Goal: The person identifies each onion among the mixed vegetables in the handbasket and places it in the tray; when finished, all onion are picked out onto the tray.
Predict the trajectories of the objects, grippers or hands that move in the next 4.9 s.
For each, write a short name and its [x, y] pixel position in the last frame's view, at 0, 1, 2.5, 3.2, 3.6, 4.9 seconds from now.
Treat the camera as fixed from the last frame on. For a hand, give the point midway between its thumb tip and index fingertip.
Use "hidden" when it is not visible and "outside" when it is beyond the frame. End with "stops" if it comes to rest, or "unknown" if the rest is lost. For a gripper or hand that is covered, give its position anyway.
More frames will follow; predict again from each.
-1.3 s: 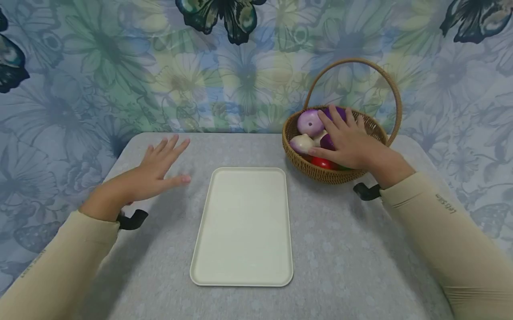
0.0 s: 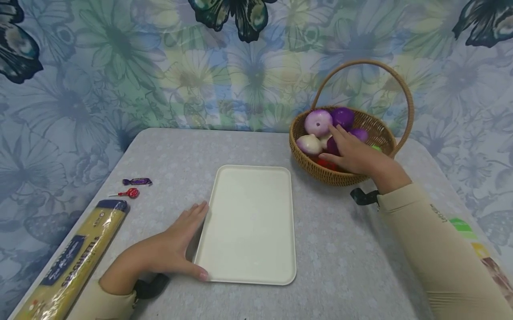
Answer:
magenta onion: [333, 145] [334, 141] [276, 164] [258, 206] [256, 232] [277, 228]
right hand: [318, 139] [321, 138] [268, 164] [250, 206] [247, 232] [263, 230]

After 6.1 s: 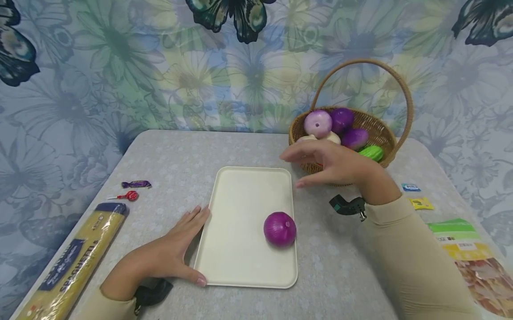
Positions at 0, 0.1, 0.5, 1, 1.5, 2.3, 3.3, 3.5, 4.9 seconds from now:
right hand: [285, 174] [289, 161] [298, 127] [306, 115] [306, 113] [306, 118] [307, 126] [307, 126] [302, 116]

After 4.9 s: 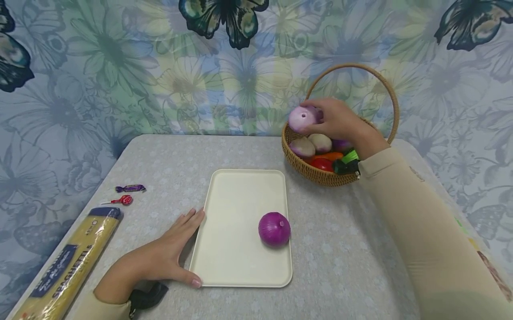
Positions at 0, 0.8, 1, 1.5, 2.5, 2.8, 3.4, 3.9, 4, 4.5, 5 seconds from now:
pale lilac onion: [302, 120] [270, 149] [265, 169] [265, 192] [266, 200] [261, 202] stops
right hand: [294, 119] [263, 151] [258, 170] [258, 192] [260, 199] [260, 199] [258, 198] [257, 184] [257, 180] [275, 137] [287, 120]

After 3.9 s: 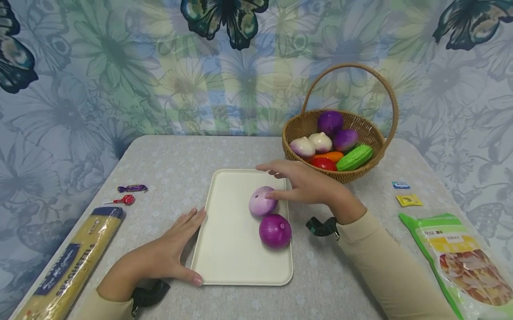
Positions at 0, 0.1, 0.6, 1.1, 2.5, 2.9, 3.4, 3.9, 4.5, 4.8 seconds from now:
white and purple onion: [302, 148] [302, 148] [302, 148] [302, 148] [298, 145] [298, 146] [298, 144] [297, 138] [297, 126] [292, 127]
right hand: [257, 183] [258, 179] [276, 137] [287, 119] [292, 147] [290, 149] [291, 147] [290, 139] [290, 128] [286, 128]

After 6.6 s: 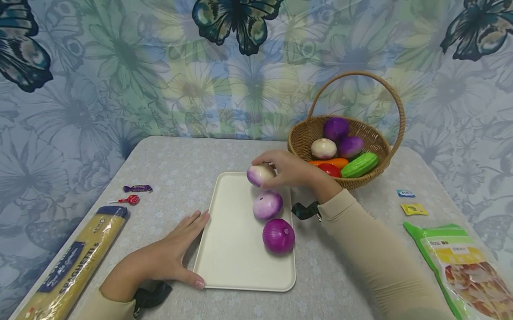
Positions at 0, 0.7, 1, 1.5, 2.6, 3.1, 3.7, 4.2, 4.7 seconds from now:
white and purple onion: [261, 175] [263, 180] [263, 184] stops
right hand: [251, 176] [252, 179] [252, 181] [252, 180] [261, 144] [287, 123] [312, 110] [316, 110] [317, 116]

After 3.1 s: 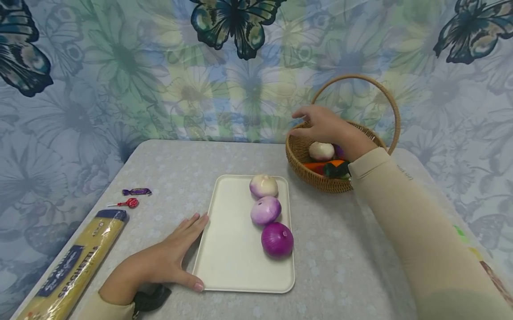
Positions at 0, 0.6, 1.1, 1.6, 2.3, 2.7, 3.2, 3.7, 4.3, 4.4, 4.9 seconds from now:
dark purple onion: [332, 132] [332, 132] [332, 132] [332, 132] [329, 130] [329, 131] [330, 132] [329, 130] [322, 123] [319, 123] [304, 123]
right hand: [285, 126] [309, 112] [313, 112] [314, 119] [318, 125] [320, 130] [321, 130] [320, 125] [314, 117] [312, 117] [297, 118]

